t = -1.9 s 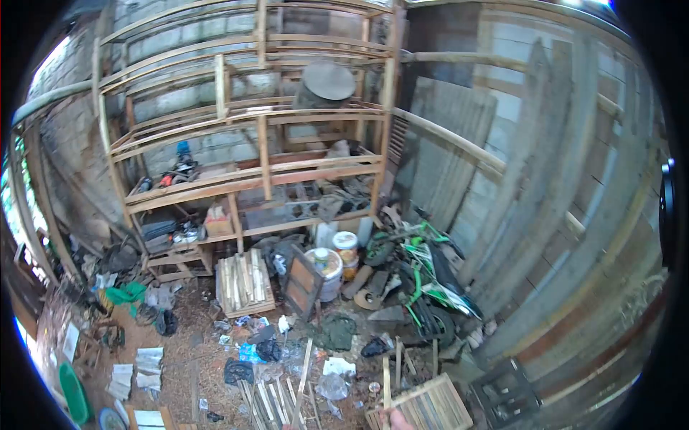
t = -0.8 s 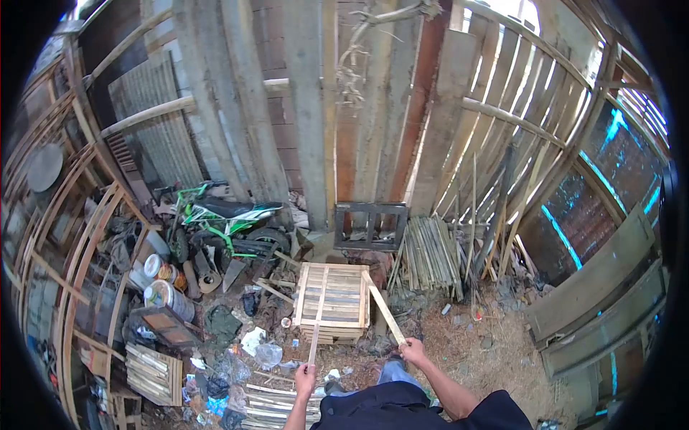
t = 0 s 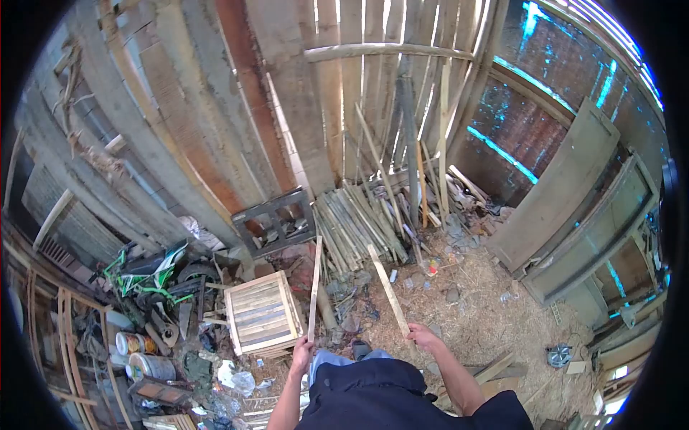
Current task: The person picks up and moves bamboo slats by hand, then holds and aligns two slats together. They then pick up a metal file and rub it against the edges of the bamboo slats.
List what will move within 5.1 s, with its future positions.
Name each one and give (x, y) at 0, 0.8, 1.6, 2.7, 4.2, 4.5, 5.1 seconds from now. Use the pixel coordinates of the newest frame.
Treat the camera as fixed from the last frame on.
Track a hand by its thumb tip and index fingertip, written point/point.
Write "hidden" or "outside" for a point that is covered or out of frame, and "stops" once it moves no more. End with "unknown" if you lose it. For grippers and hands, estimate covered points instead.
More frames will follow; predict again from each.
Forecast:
pale flat bamboo slat: (314, 290) (352, 261) (358, 227) (360, 224) stops
yellowish bamboo slat: (389, 292) (420, 255) (407, 213) (379, 211) stops
left hand: (312, 342)/(314, 337) (360, 295)/(359, 290) (377, 261)/(372, 258) (382, 245)/(379, 245) (390, 231)/(387, 231) (389, 231)/(385, 231) (385, 239)/(383, 235)
right hand: (405, 336)/(401, 328) (436, 306)/(432, 298) (429, 256)/(425, 253) (391, 233)/(389, 230) (396, 237)/(393, 235) (393, 234)/(390, 230) (391, 239)/(387, 232)

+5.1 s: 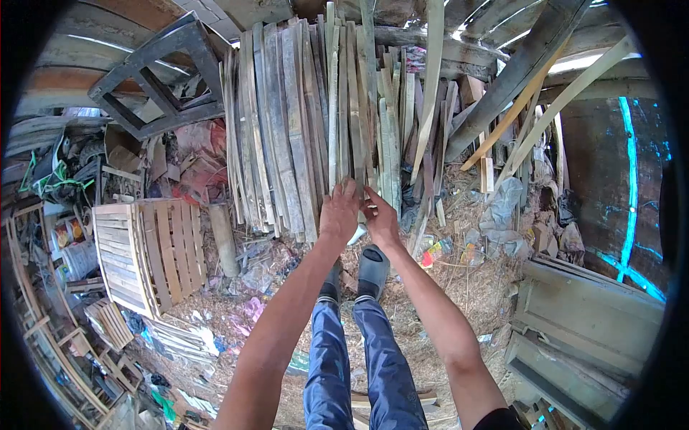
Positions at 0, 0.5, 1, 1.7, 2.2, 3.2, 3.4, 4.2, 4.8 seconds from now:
left hand: (350, 209)/(353, 190) (347, 200)/(342, 177) (322, 197)/(316, 173) (302, 241)/(293, 215) outside/(268, 423) outside outside outside (171, 414)/(173, 411)
right hand: (366, 210)/(366, 187) (363, 197)/(370, 176) (350, 198)/(369, 171) (330, 240)/(341, 204) (373, 383)/(379, 364) (186, 401)/(191, 397) (167, 397)/(173, 397) (120, 376)/(124, 374) (143, 360)/(144, 356)

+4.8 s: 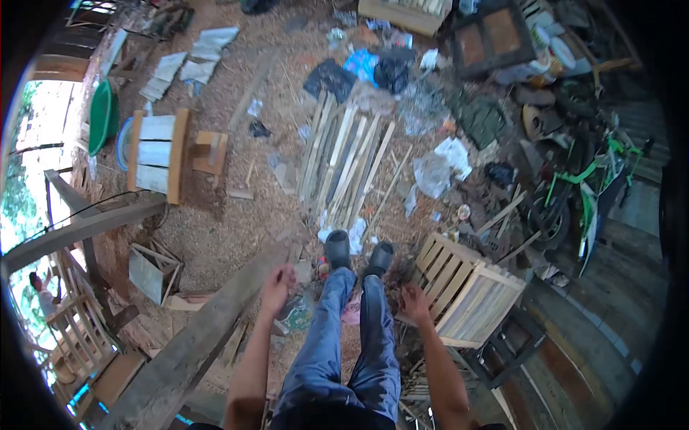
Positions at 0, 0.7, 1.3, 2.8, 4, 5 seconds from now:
light narrow bamboo slat: (340, 145) (347, 173) (357, 174) (511, 343) outside outside
thin dark bamboo slat: (390, 188) (391, 186) (397, 190) outside outside outside
left hand: (289, 268)/(294, 270) (341, 204)/(337, 198) (348, 213)/(340, 207) (478, 357)/(471, 345) outside outside
right hand: (405, 289)/(407, 284) (372, 218)/(381, 217) (382, 232)/(386, 229) outside outside outside

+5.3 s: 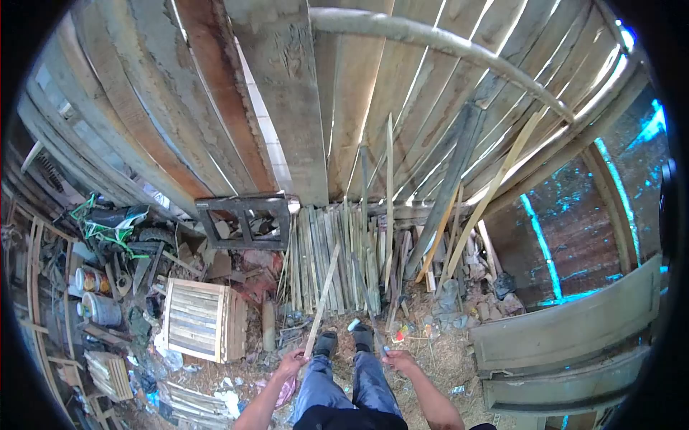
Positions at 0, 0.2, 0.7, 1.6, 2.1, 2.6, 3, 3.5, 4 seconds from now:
light narrow bamboo slat: (322, 301) (320, 292) (330, 280) (334, 282) (342, 275) (346, 263) stops
thin dark bamboo slat: (370, 312) (371, 297) (355, 260) (345, 258) (346, 258) (340, 256) (340, 256) (340, 256) hidden
left hand: (309, 358)/(308, 351) (318, 350)/(315, 344) (337, 325)/(333, 321) (340, 325)/(338, 322) (345, 313)/(342, 309) (351, 292)/(348, 288) (350, 287)/(348, 282) (352, 296)/(349, 290) (350, 297)/(348, 291)
right hand: (382, 358)/(383, 354) (380, 342)/(380, 339) (360, 300)/(361, 296) (349, 301)/(352, 294) (354, 300)/(355, 294) (352, 308)/(351, 307) (352, 303)/(351, 301) (355, 305)/(356, 298) (347, 308)/(350, 297)

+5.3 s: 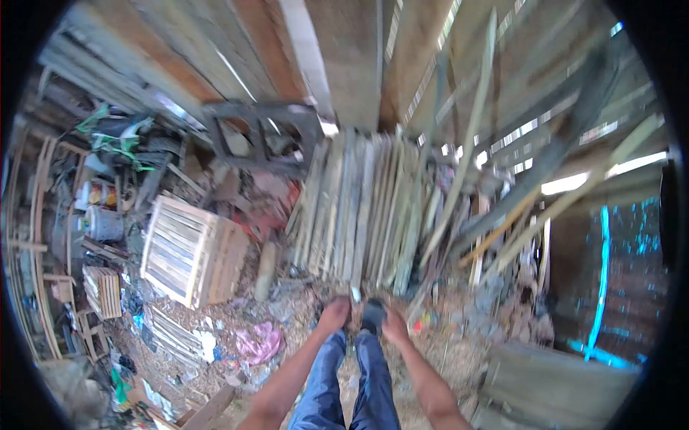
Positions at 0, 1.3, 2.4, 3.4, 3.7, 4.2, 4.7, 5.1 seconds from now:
left hand: (346, 308)/(346, 301) outside outside/(226, 429) (155, 403)/(156, 400) (142, 381)/(143, 378) (177, 348)/(176, 347) stops
right hand: (385, 319)/(387, 305) (300, 364)/(303, 362) (174, 330)/(179, 333) (123, 335)/(127, 336) (116, 353)/(119, 353) (166, 334)/(169, 333) (176, 342)/(176, 336) (176, 342)/(175, 336)

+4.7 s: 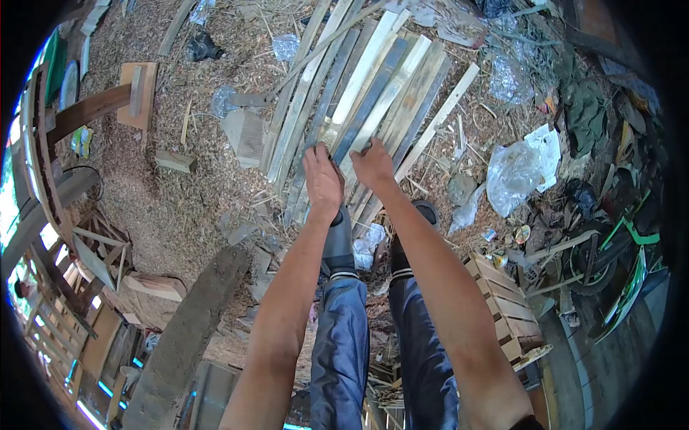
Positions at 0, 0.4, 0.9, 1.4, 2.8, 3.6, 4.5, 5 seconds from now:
cream bamboo slat: (385, 102) (380, 100) (364, 132) (368, 106) hidden outside outside outside
tan bamboo slat: (404, 113) (404, 113) (396, 106) (514, 208) outside outside outside outside
left hand: (334, 163)/(324, 146) (335, 167)/(331, 156) (344, 169)/(346, 154) (302, 293)/(317, 301) unknown
right hand: (354, 152)/(371, 144) (354, 150)/(372, 141) (361, 161)/(369, 153) (491, 300)/(483, 289) outside outside outside outside

